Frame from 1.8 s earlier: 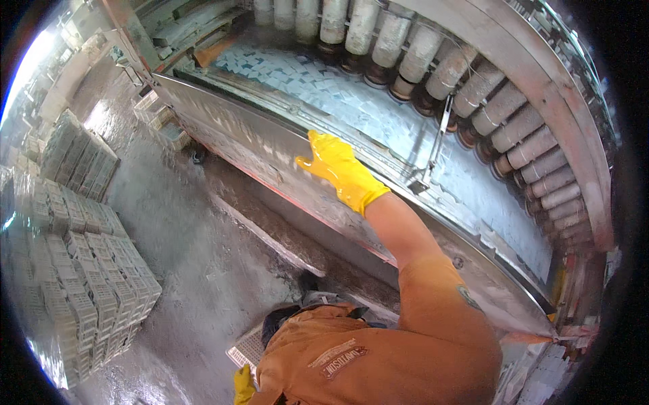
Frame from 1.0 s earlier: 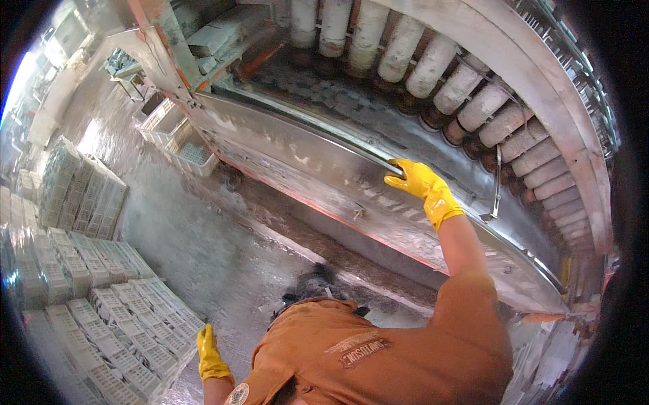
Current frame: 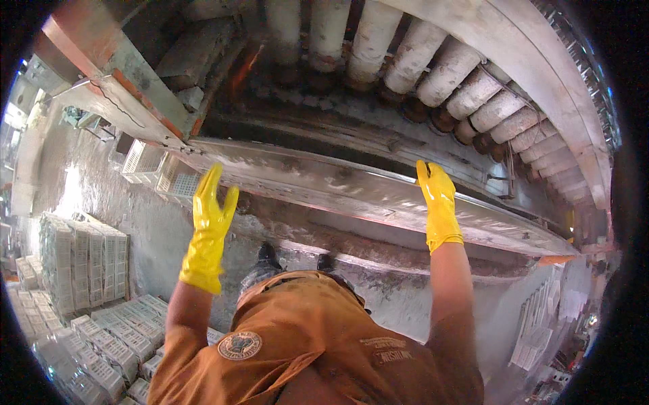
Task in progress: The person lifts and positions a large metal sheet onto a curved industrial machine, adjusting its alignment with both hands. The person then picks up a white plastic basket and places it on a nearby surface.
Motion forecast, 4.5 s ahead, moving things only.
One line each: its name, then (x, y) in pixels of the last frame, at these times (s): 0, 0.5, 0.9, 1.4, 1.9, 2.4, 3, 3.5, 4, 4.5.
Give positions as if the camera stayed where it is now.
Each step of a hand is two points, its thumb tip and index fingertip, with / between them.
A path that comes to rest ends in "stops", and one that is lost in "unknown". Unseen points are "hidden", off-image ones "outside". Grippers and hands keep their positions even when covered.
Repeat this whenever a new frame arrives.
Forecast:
left hand: (234, 188)/(220, 170) (248, 124)/(241, 114) (249, 120)/(241, 110) (249, 123)/(241, 113) (254, 126)/(245, 116) (253, 126)/(245, 115) (249, 121)/(242, 109) (367, 186)/(368, 159) (394, 185)/(390, 166) (390, 176)/(391, 143)
right hand: (419, 163)/(427, 166) (436, 153)/(442, 164) (440, 151)/(448, 160) (438, 150)/(445, 159) (441, 158)/(447, 165) (441, 158)/(445, 166) (437, 156)/(439, 166) (436, 152)/(439, 162) (423, 144)/(425, 151) (391, 267)/(394, 262)

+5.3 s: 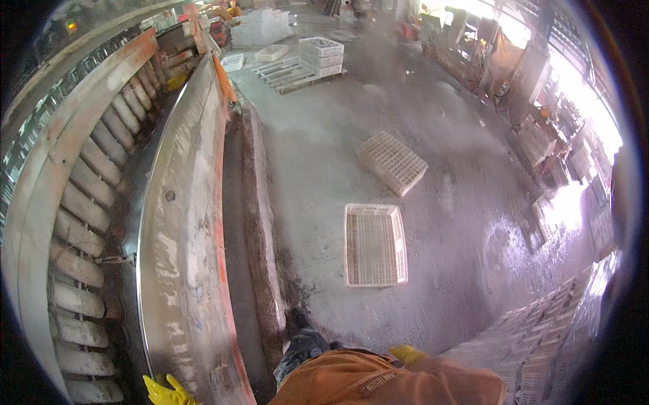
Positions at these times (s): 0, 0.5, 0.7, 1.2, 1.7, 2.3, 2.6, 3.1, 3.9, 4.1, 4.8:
large white marble tile: hidden hidden hidden hidden hidden (172, 79) (172, 79) (170, 108) (166, 115) (165, 108) (179, 65)
left hand: (168, 376)/(146, 378) (161, 316)/(139, 311) (161, 277)/(139, 269) (159, 219)/(136, 214) (175, 136)/(161, 139) (198, 87)/(192, 92) stops
right hand: (389, 346)/(391, 347) (365, 259)/(367, 257) (367, 273)/(370, 275) (369, 206)/(371, 209) (321, 142)/(321, 144) (280, 93)/(281, 96) (201, 63)/(198, 65) (167, 106)/(167, 104) (163, 110)/(165, 112) (165, 104)/(167, 106) (184, 65)/(185, 71)

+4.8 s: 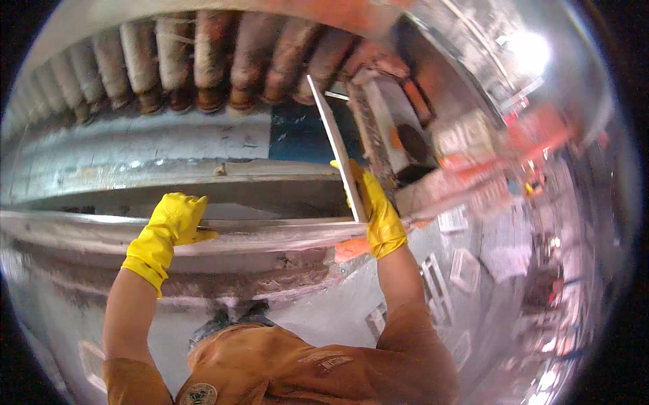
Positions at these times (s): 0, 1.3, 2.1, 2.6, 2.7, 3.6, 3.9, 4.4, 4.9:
large white marble tile: (336, 148) (435, 336) (478, 224) (452, 173) (445, 154) (400, 59) (414, 71) stops
left hand: (213, 233)/(199, 209) (347, 292)/(345, 296) (472, 225)/(468, 226) (383, 133)/(370, 126) (383, 135)/(371, 128) (389, 138)/(376, 131) (387, 137)/(375, 131) (384, 133)/(372, 127) (399, 132)/(391, 121)
right hand: (350, 162)/(336, 168) (429, 347)/(420, 342) (477, 250)/(470, 249) (468, 190)/(463, 188) (463, 171)/(457, 168) (400, 66)/(401, 76) (415, 99)/(412, 111) (420, 177)/(425, 178) (421, 175)/(426, 178)

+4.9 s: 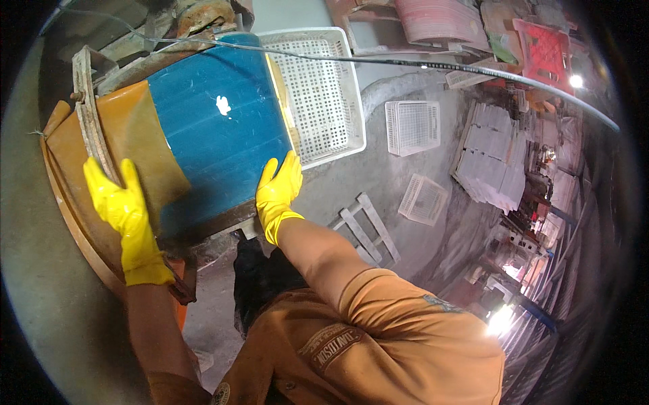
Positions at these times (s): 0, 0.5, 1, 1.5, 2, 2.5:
small white broken tile piece: hidden (300, 111) (288, 100) (315, 124) (405, 182) (308, 321)
left hand: (133, 159)/(100, 156) (244, 141)/(212, 132) (242, 145)/(212, 135) (239, 146)/(210, 136) (256, 154)/(241, 144) (308, 322)/(300, 306)
right hand: (272, 162)/(294, 153) (277, 164)/(287, 151) (278, 106)/(289, 109) (329, 129)/(309, 131) (401, 217)/(402, 176) (337, 321)/(326, 293)

